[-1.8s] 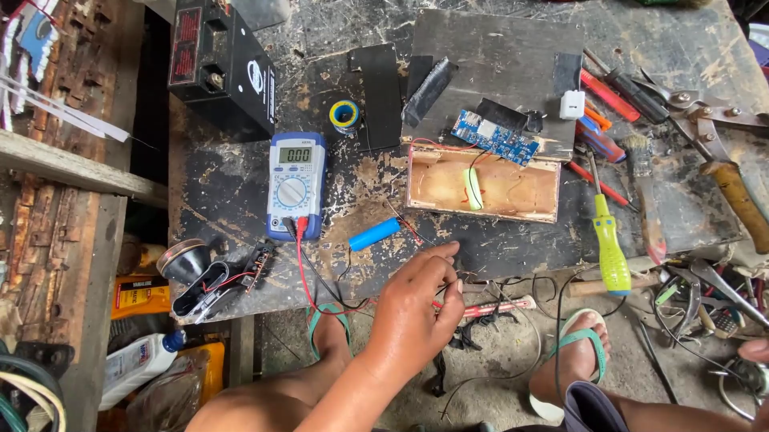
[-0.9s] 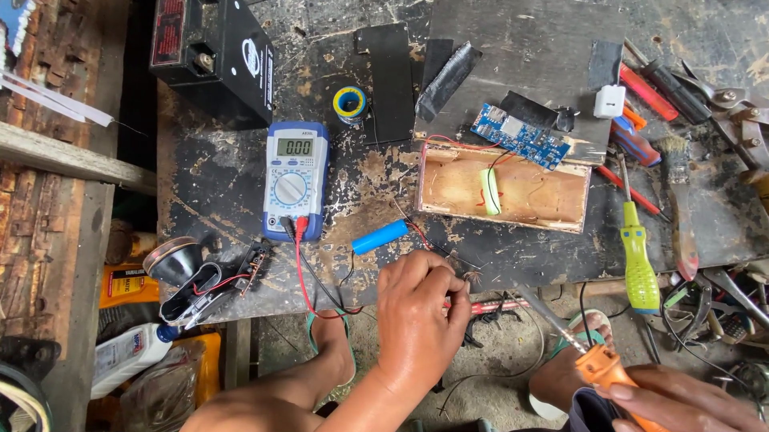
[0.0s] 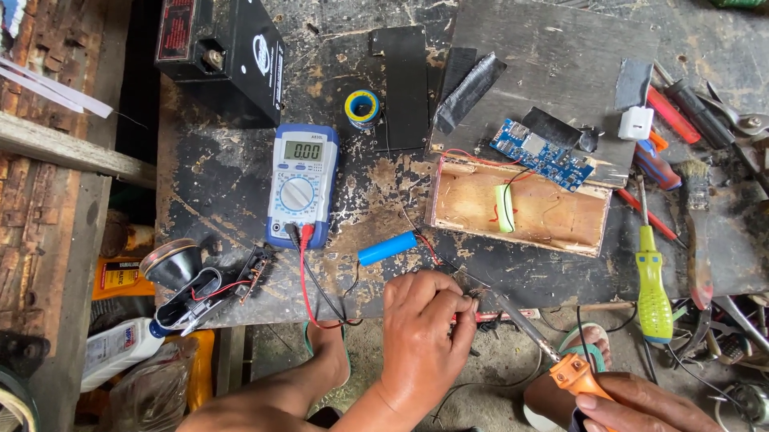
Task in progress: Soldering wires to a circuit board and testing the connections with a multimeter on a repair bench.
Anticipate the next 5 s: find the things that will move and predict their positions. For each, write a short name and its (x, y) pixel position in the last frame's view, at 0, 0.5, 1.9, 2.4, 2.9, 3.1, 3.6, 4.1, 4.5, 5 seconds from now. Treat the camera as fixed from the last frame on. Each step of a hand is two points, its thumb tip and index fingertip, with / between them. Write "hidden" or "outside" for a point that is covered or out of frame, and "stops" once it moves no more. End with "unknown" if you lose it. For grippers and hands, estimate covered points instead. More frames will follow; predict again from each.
left hand: (472, 301)/(461, 313) (470, 300)/(459, 315) (470, 306)/(462, 310) (467, 299)/(463, 295) (468, 295)/(466, 308) (466, 301)/(468, 312) stops
right hand: outside/(577, 392) (582, 424)/(569, 391) outside/(576, 394) outside/(580, 398) outside/(584, 389) outside/(577, 395) outside/(581, 397) (582, 431)/(570, 388) outside/(566, 390) outside/(563, 399)

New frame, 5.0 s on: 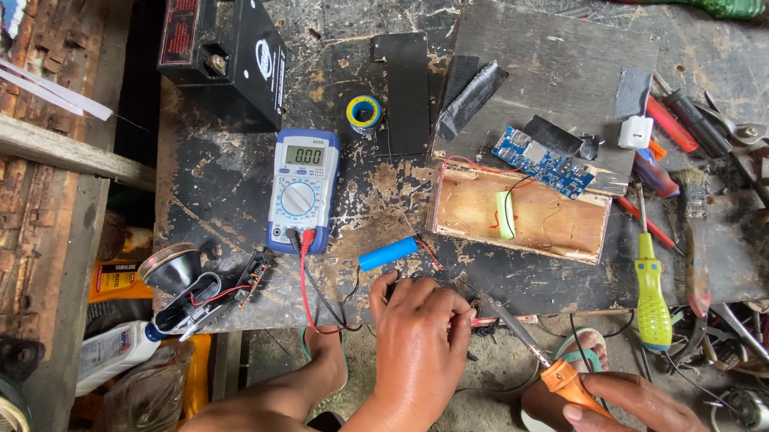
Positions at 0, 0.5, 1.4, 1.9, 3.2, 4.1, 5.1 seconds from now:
right hand: outside/(562, 405) outside/(558, 405) outside/(557, 403) outside/(567, 391) outside/(571, 386) (587, 429)/(581, 375) (581, 428)/(576, 380)

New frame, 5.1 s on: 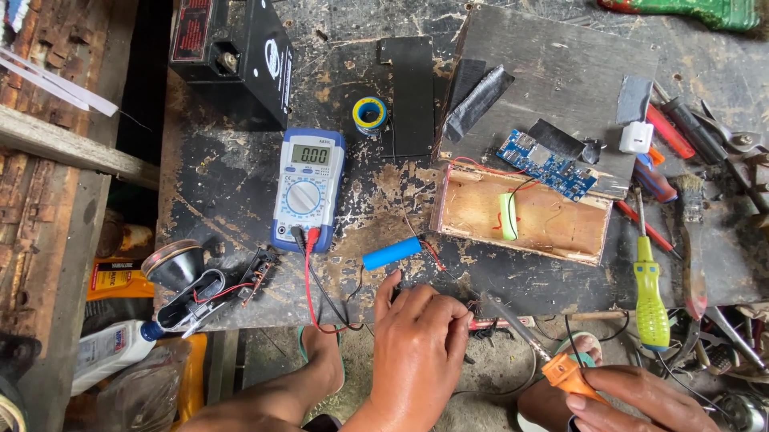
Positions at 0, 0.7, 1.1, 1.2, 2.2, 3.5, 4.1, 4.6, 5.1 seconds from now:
orange soldering iron: (560, 371) (555, 371) (558, 367) (561, 366) (567, 372) outside outside outside outside
thin black wire: hidden hidden hidden hidden (461, 320) (470, 320) (472, 311) (477, 309) (491, 361)
left hand: (461, 312)/(459, 324) (461, 313)/(460, 324) (463, 312)/(459, 326) (462, 313)/(459, 326) (459, 319)/(454, 331) (455, 332)/(447, 342) (465, 326)/(451, 301) (463, 328)/(458, 294) (476, 372)/(474, 364)
right hand: (580, 428)/(575, 380) (575, 429)/(569, 386) outside/(567, 386) (582, 431)/(567, 389) outside/(580, 381) outside (690, 44)/(619, 7) (735, 43)/outside outside/(513, 407)

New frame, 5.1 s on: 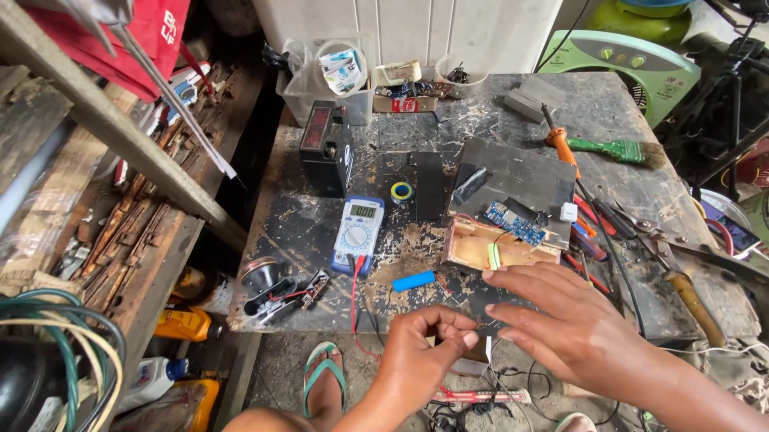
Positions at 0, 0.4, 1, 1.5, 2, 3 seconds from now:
thin black wire: (484, 326) (478, 347) (449, 371) (454, 398) outside outside
left hand: (475, 334)/(473, 329) (465, 356)/(464, 357) (439, 372)/(439, 372) (438, 402)/(438, 403) outside outside
right hand: (507, 337)/(494, 313) (484, 358)/(478, 333) (504, 359)/(502, 357) (475, 407)/(462, 392) outside outside

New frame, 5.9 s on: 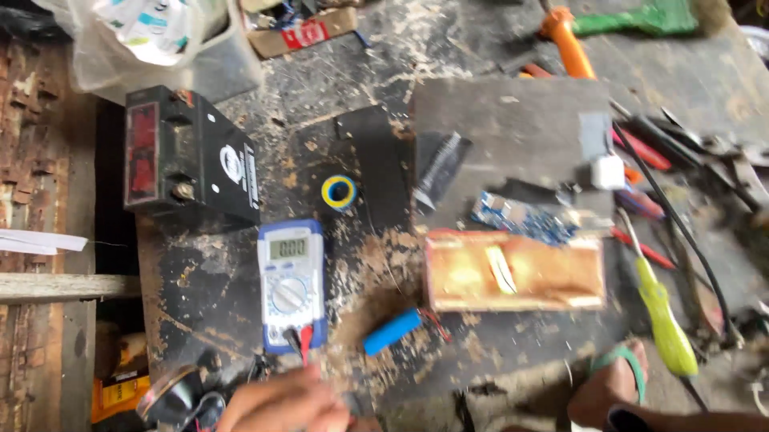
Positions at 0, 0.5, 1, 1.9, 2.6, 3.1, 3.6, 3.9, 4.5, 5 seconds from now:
orange soldering iron: (560, 29) (560, 29) (560, 29) (560, 29) (560, 29) (560, 29) (567, 28) (565, 26) outside outside
thin black wire: hidden (486, 379) (611, 307) (568, 319) (596, 317) (534, 216) (537, 200) (534, 203) (533, 202) (525, 204)
left hand: (340, 415)/(337, 400) (466, 424)/(470, 366) (612, 320)/(620, 302) (568, 331)/(579, 320) (565, 323)/(573, 327) (525, 214)/(530, 215) (530, 200)/(533, 202) (524, 203)/(532, 204) (524, 199)/(531, 203) (520, 200)/(524, 207)
right hand: outside/(443, 423) outside (765, 299)/(763, 271) (595, 327)/(588, 315) (625, 320)/(619, 308) (642, 83)/(638, 56) (581, 54)/(599, 42) (577, 40)/(589, 30) outside outside

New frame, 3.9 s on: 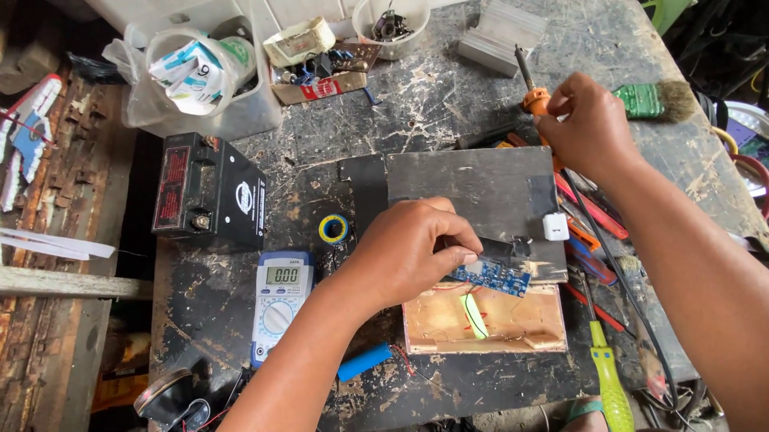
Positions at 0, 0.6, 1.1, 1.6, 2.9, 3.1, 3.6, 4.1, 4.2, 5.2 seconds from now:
orange soldering iron: (537, 103) (633, 101) (695, 156) (539, 219) (556, 227) (560, 232) (559, 275) (551, 279) (551, 278) (540, 251)
blue circuit board: (489, 275) (489, 275) (489, 275) (494, 284) (493, 281) (496, 286) (505, 309) (503, 325) (503, 325) (499, 313)
thin black wire: (479, 256) (478, 255) (471, 256) hidden hidden hidden hidden (496, 341) (497, 341) (482, 361)
left hand: (470, 255)/(478, 256) (470, 251)/(476, 255) (467, 252)/(470, 258) (472, 266)/(472, 270) (471, 277)/(471, 279) (474, 281)/(469, 287) (478, 320)/(474, 327) (472, 339)/(475, 344) (477, 338)/(478, 343) (477, 358)/(473, 368)
right hand: (544, 117)/(555, 110) (676, 124)/(640, 106) (708, 221)/(712, 183) (531, 295)/(535, 259) (529, 304)/(536, 268) (531, 313)/(539, 282) (535, 338)/(537, 322) (530, 347)/(536, 324) (531, 344)/(536, 322) (530, 322)/(530, 300)

